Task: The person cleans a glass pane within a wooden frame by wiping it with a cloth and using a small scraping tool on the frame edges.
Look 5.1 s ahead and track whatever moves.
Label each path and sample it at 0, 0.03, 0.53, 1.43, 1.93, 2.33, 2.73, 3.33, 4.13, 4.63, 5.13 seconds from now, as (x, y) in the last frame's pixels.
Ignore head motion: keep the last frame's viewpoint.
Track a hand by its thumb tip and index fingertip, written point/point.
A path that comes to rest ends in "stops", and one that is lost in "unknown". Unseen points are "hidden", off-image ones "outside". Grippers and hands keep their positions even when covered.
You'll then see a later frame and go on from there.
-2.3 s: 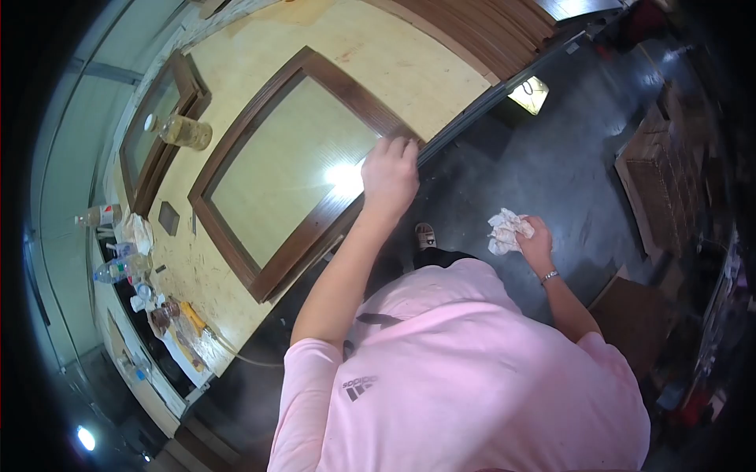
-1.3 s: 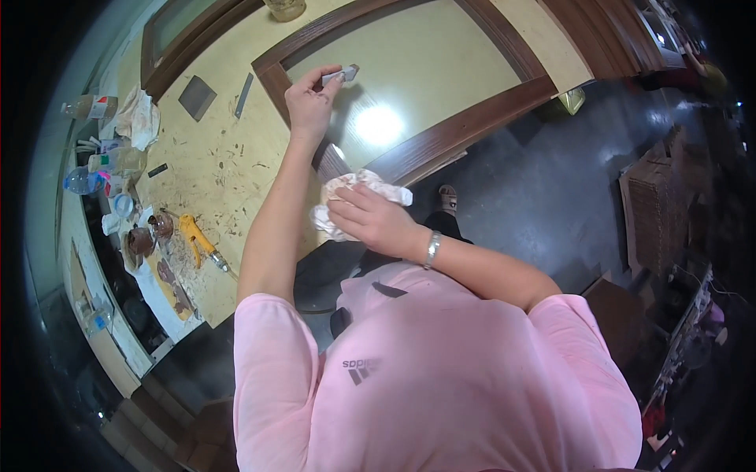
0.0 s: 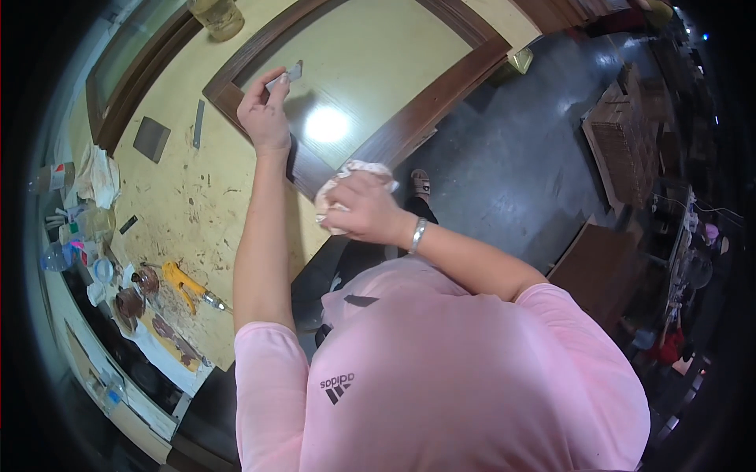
wood-framed glass panel: (352, 73) (353, 73) (356, 66) (357, 82) (358, 76) (356, 72) (359, 65) (366, 63) stops
stained white cloth: (352, 191) (358, 188) (400, 176) (497, 60) (411, 87) (363, 156) (351, 189) (366, 142) stops
small gray scraper: (286, 76) (287, 74) (312, 66) (277, 89) (275, 88) (284, 89) (266, 92) (201, 240) hidden hidden hidden
left hand: (284, 76)/(283, 70) (289, 73)/(288, 66) (306, 71)/(307, 63) (267, 107)/(262, 101) (267, 106)/(261, 101) (279, 99)/(274, 96) (262, 106)/(259, 102) (185, 242)/(176, 247) (189, 210)/(189, 209) (196, 221)/(197, 220) (211, 223)/(212, 220)
right hand: (336, 223)/(334, 220) (341, 216)/(341, 213) (396, 164)/(406, 157) (490, 34)/(485, 28) (398, 133)/(394, 124) (384, 217)/(379, 215) (348, 219)/(337, 208) (414, 409)/(391, 395) (372, 389)/(351, 371) (365, 398)/(343, 380) (364, 403)/(343, 386)

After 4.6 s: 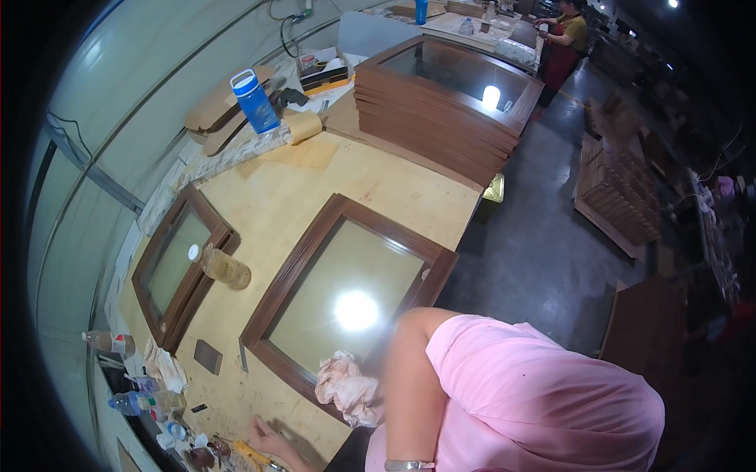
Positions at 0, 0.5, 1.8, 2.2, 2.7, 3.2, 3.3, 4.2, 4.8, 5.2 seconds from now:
stained white cloth: (347, 387) (347, 387) (347, 387) (347, 387) (347, 387) (347, 387) (347, 387) (272, 347) (332, 235) (328, 250)
left hand: (256, 418)/(256, 416) (268, 418)/(268, 416) (283, 417)/(284, 414) (285, 416)/(285, 412) (288, 415)/(289, 412) (287, 402)/(286, 398) (285, 409)/(284, 404) (275, 336)/(259, 330) (345, 237)/(334, 219) (348, 246)/(334, 227)
right hand: outside outside outside outside outside (353, 426)/(354, 420) (379, 320)/(383, 319) (386, 233)/(388, 219) (388, 235)/(390, 224) (388, 233)/(391, 225)

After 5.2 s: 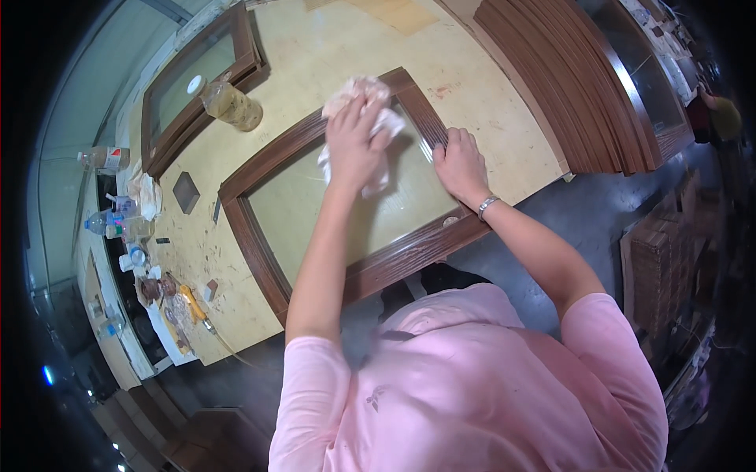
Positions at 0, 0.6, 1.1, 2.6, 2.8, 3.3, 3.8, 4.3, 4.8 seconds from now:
wood-framed glass panel: (348, 201) (352, 188) (357, 193) (353, 186) (353, 187) (355, 188) (352, 187) (361, 192) (360, 198)
stained white cloth: (359, 130) (345, 249) (346, 250) (346, 250) (346, 250) (346, 250) (346, 250) (339, 252) (379, 104)
small gray scraper: (210, 290) (210, 290) (211, 276) (380, 90) (386, 95) (369, 104) (308, 133) (235, 195) (241, 194)
left hand: (386, 137)/(380, 107) (309, 262)/(297, 242) (218, 277)/(211, 273) (373, 109)/(392, 94) (377, 108)/(393, 95) (372, 108)/(374, 95) (311, 141)/(311, 130) (236, 194)/(232, 190) (242, 195)/(238, 191)
right hand: (441, 147)/(450, 140) (447, 140)/(457, 133) (454, 135)/(464, 134) (438, 152)/(450, 147) (438, 151)/(451, 147) (438, 150)/(451, 145) (440, 149)/(452, 143) (354, 228)/(352, 209) (393, 92)/(386, 75)

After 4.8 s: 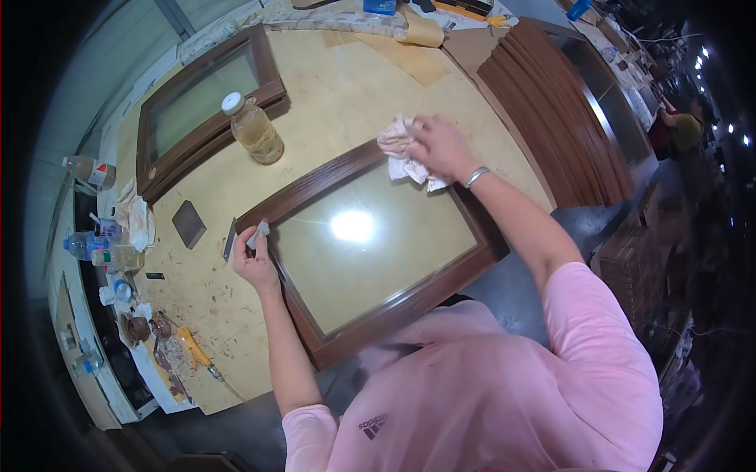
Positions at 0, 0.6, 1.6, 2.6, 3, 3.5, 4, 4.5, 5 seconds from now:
stained white cloth: (408, 151) (410, 149) (414, 148) (459, 188) (432, 146) (399, 153) (387, 156) (402, 141) (339, 185)
right hand: (418, 141)/(413, 124) (417, 146)/(414, 134) (424, 150)/(418, 138) (462, 175)/(460, 163) (433, 152)/(426, 147) (411, 156)/(406, 154) (386, 157)/(381, 154) (398, 140)/(392, 136) (309, 207)/(304, 204)

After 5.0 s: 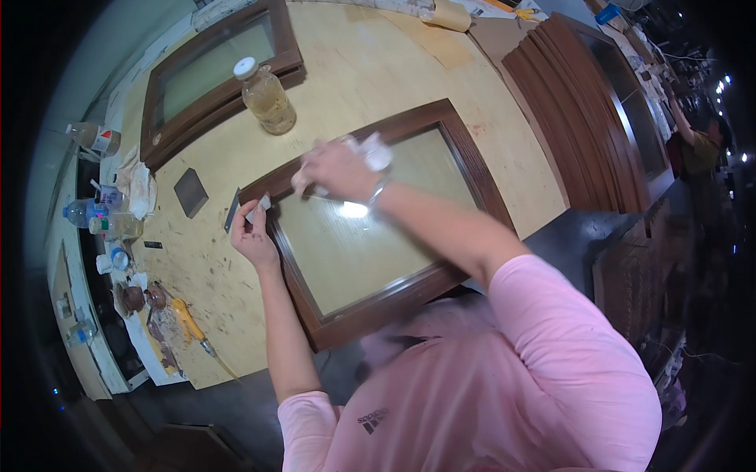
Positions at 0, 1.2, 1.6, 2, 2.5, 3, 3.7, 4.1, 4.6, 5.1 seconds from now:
wood-framed glass panel: (376, 215) (374, 208) (371, 207) (378, 208) (370, 216) (367, 213) (369, 209) (389, 223) (389, 223) (373, 214)
stained white cloth: (354, 159) (437, 287) (545, 247) (498, 176) (492, 170) (491, 169) (497, 167) (482, 320) (408, 333) (311, 334)
small gray scraper: (259, 208) (255, 198) (249, 197) (270, 336) (333, 349) (355, 344) (316, 348) (433, 296) (448, 214) (457, 166)
left hand: (259, 205)/(257, 201) (252, 197)/(250, 191) (246, 200)/(244, 195) (273, 336)/(263, 332) (335, 340)/(327, 344) (361, 329)/(352, 333) (317, 349)/(310, 347) (414, 305)/(419, 283) (390, 336)/(372, 327) (312, 334)/(302, 329)
right hand: (320, 180)/(315, 176) (432, 298)/(424, 297) (541, 229)/(543, 231) (497, 170)/(494, 166) (481, 168)/(481, 167) (481, 167)/(480, 167) (487, 165)/(486, 167) (452, 307)/(424, 289) (455, 237)/(440, 219) (459, 174)/(454, 159)

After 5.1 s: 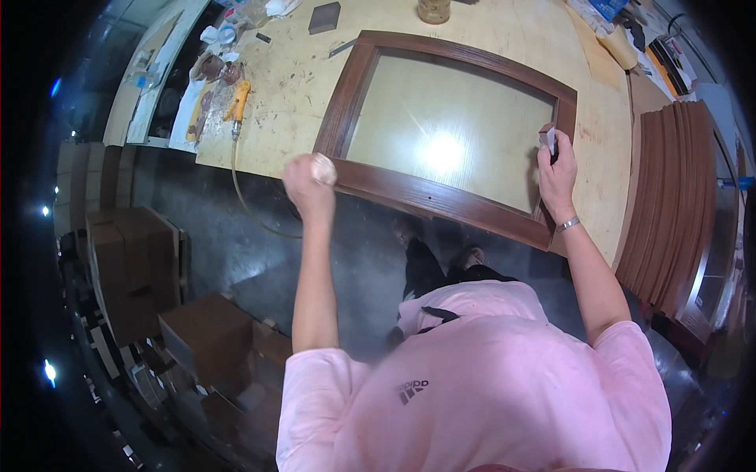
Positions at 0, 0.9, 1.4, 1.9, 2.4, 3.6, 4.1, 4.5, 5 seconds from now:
stained white cloth: (321, 171) (502, 243) (529, 252) (389, 201) (374, 185) (495, 209) (389, 105) (421, 120) (472, 104)
small gray scraper: (548, 139) (551, 137) (545, 133) (544, 133) (550, 136) (552, 141) (553, 145) (564, 148) (558, 153)
left hand: (322, 174)/(318, 160) (527, 251)/(531, 245) (548, 270)/(560, 264) (402, 208)/(409, 196) (395, 201)/(410, 184) (491, 218)/(493, 207) (390, 141)/(392, 119) (411, 141)/(413, 123) (458, 118)/(461, 106)
right hand: (545, 146)/(548, 132) (544, 143)/(549, 129) (540, 145)/(542, 134) (540, 143)/(547, 132) (544, 145)/(547, 134) (547, 148)/(549, 137) (549, 152)/(551, 141) (558, 153)/(560, 145) (554, 155)/(556, 147)

